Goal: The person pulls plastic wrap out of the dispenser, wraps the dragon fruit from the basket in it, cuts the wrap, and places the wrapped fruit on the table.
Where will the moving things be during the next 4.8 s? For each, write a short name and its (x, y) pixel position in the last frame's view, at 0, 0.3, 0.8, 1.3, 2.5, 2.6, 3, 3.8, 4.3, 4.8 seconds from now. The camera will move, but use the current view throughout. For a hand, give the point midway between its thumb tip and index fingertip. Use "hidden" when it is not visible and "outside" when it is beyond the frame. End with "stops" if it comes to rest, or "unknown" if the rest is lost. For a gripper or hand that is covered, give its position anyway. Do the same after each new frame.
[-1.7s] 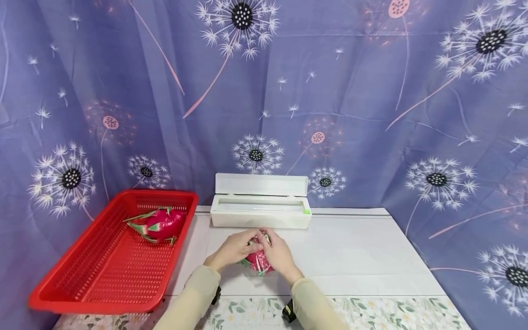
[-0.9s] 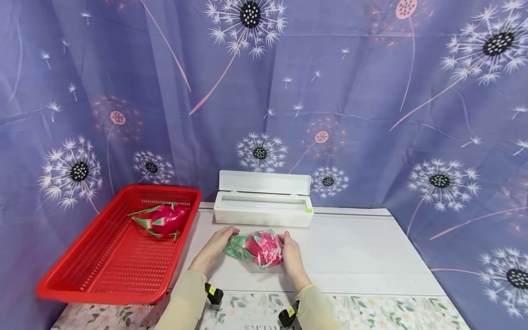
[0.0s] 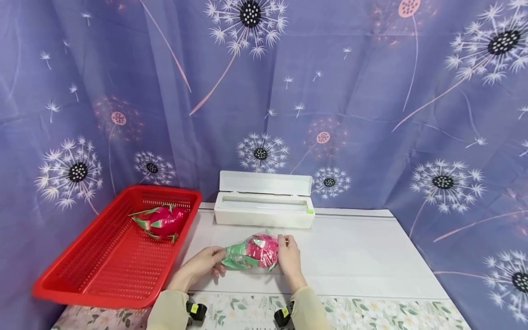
left hand: (230, 253) (228, 255) (227, 248) (229, 242) (264, 251) stops
right hand: (282, 238) (282, 240) (284, 242) (289, 244) (289, 254) (288, 255) (291, 255) (288, 236) (276, 230) (291, 233)

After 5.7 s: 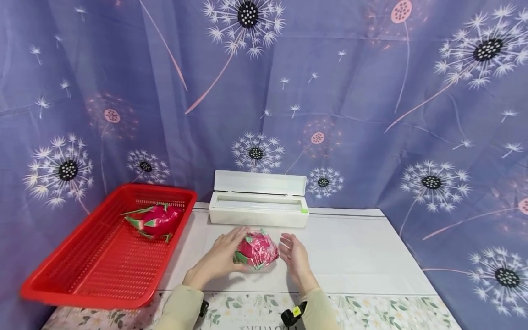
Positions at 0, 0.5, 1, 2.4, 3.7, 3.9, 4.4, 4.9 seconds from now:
plastic-wrapped dragon fruit: (252, 249) (247, 250) (250, 249) (353, 240) (368, 239) (369, 240) (367, 239) (376, 243)
left hand: (251, 247) (225, 249) (231, 254) (320, 231) (343, 249) (342, 248) (343, 245) (322, 237)
right hand: (289, 235) (276, 245) (267, 244) (377, 238) (390, 231) (390, 232) (394, 232) (390, 224)

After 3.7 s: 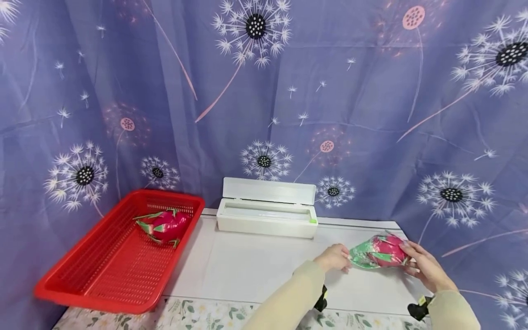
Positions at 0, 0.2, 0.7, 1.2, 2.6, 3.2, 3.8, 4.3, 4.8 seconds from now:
plastic-wrapped dragon fruit: (380, 252) (381, 254) (380, 254) (385, 262) stops
left hand: (354, 262) (352, 260) (353, 258) (331, 248) (240, 211) (236, 210) (233, 208) stops
right hand: (405, 245) (405, 245) (409, 246) (404, 237) (310, 217) (307, 216) stops

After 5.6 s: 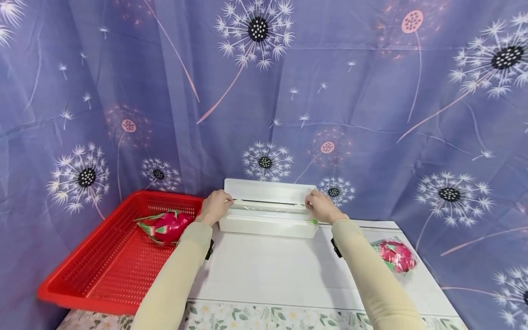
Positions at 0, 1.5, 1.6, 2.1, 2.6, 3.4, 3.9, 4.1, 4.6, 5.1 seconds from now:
clear plastic wrap sheet: (269, 207) (269, 202) (269, 202) (270, 198) (270, 195) (271, 189) (272, 186) (273, 184) (273, 179) (275, 174)
left hand: (236, 202) (231, 192) (231, 191) (231, 184) (232, 178) (230, 165) (231, 157) (231, 154) (231, 143) (229, 133)
right hand: (310, 207) (315, 196) (316, 194) (317, 189) (321, 184) (325, 172) (328, 164) (330, 161) (334, 152) (338, 141)

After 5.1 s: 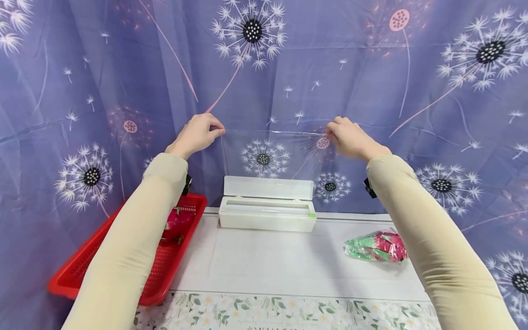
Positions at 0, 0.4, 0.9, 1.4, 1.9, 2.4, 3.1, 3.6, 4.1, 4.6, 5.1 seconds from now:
clear plastic wrap sheet: (271, 170) (271, 166) (273, 162) (274, 157) (274, 154) (274, 149) (275, 143) (275, 140) (275, 146) (274, 158) (272, 177)
left hand: (227, 131) (224, 124) (224, 116) (222, 107) (221, 99) (220, 92) (220, 82) (219, 77) (220, 85) (218, 103) (214, 136)
right hand: (331, 137) (334, 130) (339, 124) (341, 115) (344, 108) (346, 101) (351, 90) (352, 84) (351, 94) (350, 119) (350, 161)

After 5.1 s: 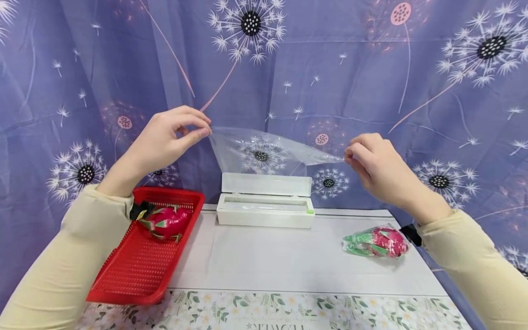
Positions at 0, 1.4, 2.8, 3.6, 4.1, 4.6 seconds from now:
clear plastic wrap sheet: (271, 174) (269, 248) (263, 271) stops
left hand: (212, 133) (220, 283) (210, 327) outside (206, 329) outside
right hand: (350, 159) (334, 292) (317, 329) outside outside unknown

